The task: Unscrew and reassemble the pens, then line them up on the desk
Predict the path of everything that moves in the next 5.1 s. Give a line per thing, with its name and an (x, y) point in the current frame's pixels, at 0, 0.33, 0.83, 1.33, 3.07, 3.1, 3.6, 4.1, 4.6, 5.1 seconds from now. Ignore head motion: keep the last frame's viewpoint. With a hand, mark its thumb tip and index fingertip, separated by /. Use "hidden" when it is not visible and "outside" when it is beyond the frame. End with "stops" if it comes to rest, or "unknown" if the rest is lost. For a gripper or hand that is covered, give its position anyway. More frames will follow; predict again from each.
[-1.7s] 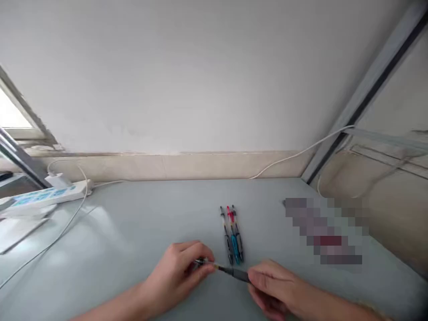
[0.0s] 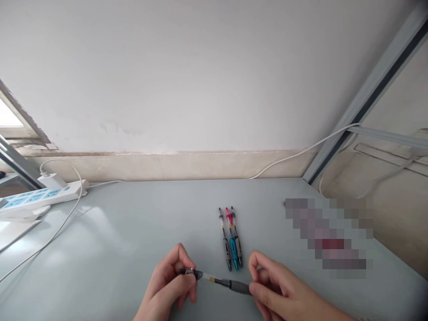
black gel pen with grey grip: (221, 282) (222, 278) (221, 276) (225, 270) (225, 284) (223, 282) (221, 276) (223, 275) (198, 259) (197, 265)
left hand: (195, 269)/(190, 272) (193, 272)/(188, 273) (194, 270)/(188, 273) (189, 261)/(182, 266) (203, 274)/(190, 281) (202, 271)/(189, 280) (200, 265)/(187, 274) (202, 258)/(192, 265) (202, 236)/(200, 214) (201, 236)/(197, 219)
right hand: (242, 273)/(253, 288) (240, 284)/(249, 284) (244, 272)/(259, 286) (251, 268)/(264, 272) unknown

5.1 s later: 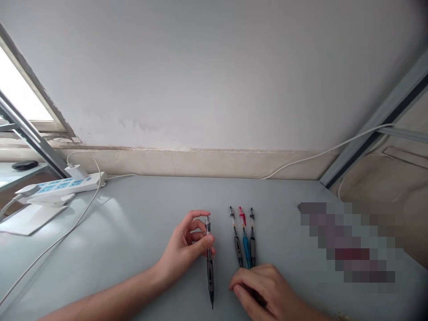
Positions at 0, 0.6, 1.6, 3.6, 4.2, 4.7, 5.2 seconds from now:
black gel pen with grey grip: (209, 260) (208, 260) (206, 255) (224, 226) stops
black gel pen with grey grip: (236, 237) (236, 237) (236, 237) (236, 237) (236, 237) (236, 237) (266, 228)
right hand: (238, 282)/(235, 301) (234, 285)/(234, 302) (241, 286)/(237, 305) (242, 273)/(232, 251) (241, 263)/(231, 247) (243, 253)/(237, 252) (296, 221)/(284, 220)

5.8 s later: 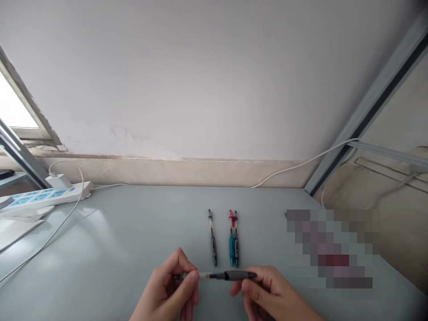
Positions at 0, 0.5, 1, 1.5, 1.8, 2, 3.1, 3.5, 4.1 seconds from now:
black gel pen with grey grip: (217, 276) (219, 292) (220, 292) (218, 286) (217, 285) (218, 286) (214, 278) stops
right hand: (238, 272)/(229, 291) (233, 291)/outside (238, 295)/(232, 293) (239, 283)/(251, 307) (246, 277)/(249, 307) (246, 275)/(258, 309) (245, 271)/(251, 299) (244, 266)/(256, 299) (242, 271)/(252, 290)

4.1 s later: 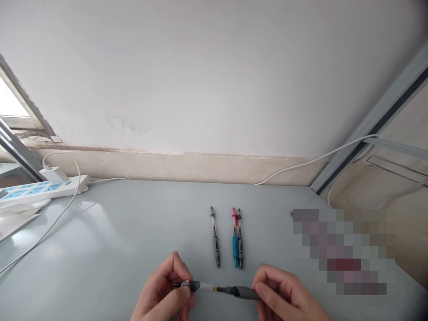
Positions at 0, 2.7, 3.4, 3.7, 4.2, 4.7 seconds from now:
black gel pen with grey grip: (221, 289) (224, 289) (207, 267) (199, 284) (198, 286) (197, 274)
left hand: (194, 281)/(186, 288) (196, 282)/(191, 289) (196, 253)/(198, 252) (205, 254)/(203, 222) (206, 249)/(202, 226) (203, 244)/(197, 221)
right hand: (250, 278)/(259, 297) (252, 269)/(270, 312) (229, 265)/(226, 307) (229, 269)/(220, 299) (227, 270)/(222, 302) (228, 270)/(223, 302)

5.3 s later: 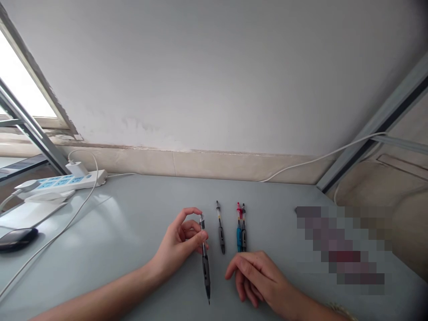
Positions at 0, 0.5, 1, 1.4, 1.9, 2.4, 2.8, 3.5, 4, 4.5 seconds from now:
black gel pen with grey grip: (205, 256) (202, 251) (205, 252) (214, 227) (215, 226) stops
pen with blue grip and red clip: (239, 227) (239, 227) (239, 227) (239, 227) (240, 225) (262, 228) (231, 255) (232, 272) (229, 268) (229, 268)
left hand: (209, 228)/(201, 214) (208, 226)/(200, 209) (208, 224)/(200, 211) (218, 207)/(211, 193) (219, 205)/(217, 198) (211, 237)/(212, 215) (210, 247)/(207, 255) (212, 257)/(206, 266) (209, 257)/(204, 265) (209, 256)/(205, 263)
right hand: (233, 254)/(228, 283) (233, 254)/(229, 284) (232, 254)/(228, 284) (245, 255)/(233, 249) (242, 249)/(233, 255) (297, 216)/(287, 219) (258, 238)/(252, 250) (246, 279)/(241, 273) (252, 264)/(255, 280) (255, 257)/(263, 284)

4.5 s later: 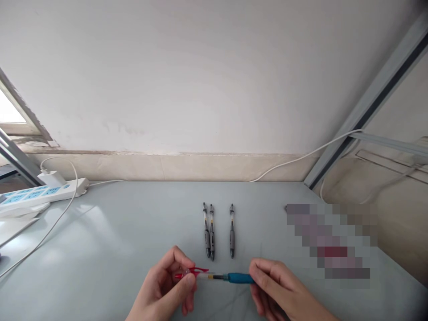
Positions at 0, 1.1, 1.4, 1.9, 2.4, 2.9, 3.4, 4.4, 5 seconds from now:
pen with blue grip and red clip: (218, 277) (216, 271) (215, 269) (215, 270) (223, 264) (225, 257) (224, 259) (221, 279) (216, 270)
left hand: (195, 267)/(192, 274) (190, 263)/(189, 271) (190, 262)/(188, 270) (189, 261)/(188, 270) (186, 257)/(185, 267) (174, 250)/(176, 262) (178, 250)/(179, 264) (199, 274)/(193, 280) (195, 266)/(191, 275)
right hand: (245, 263)/(254, 291) (244, 263)/(250, 277) (244, 264)/(249, 279) (246, 262)/(248, 276) (263, 262)/(267, 264) (269, 251)/(273, 257) (267, 253)/(271, 260) (250, 260)/(253, 296) (246, 265)/(246, 268)

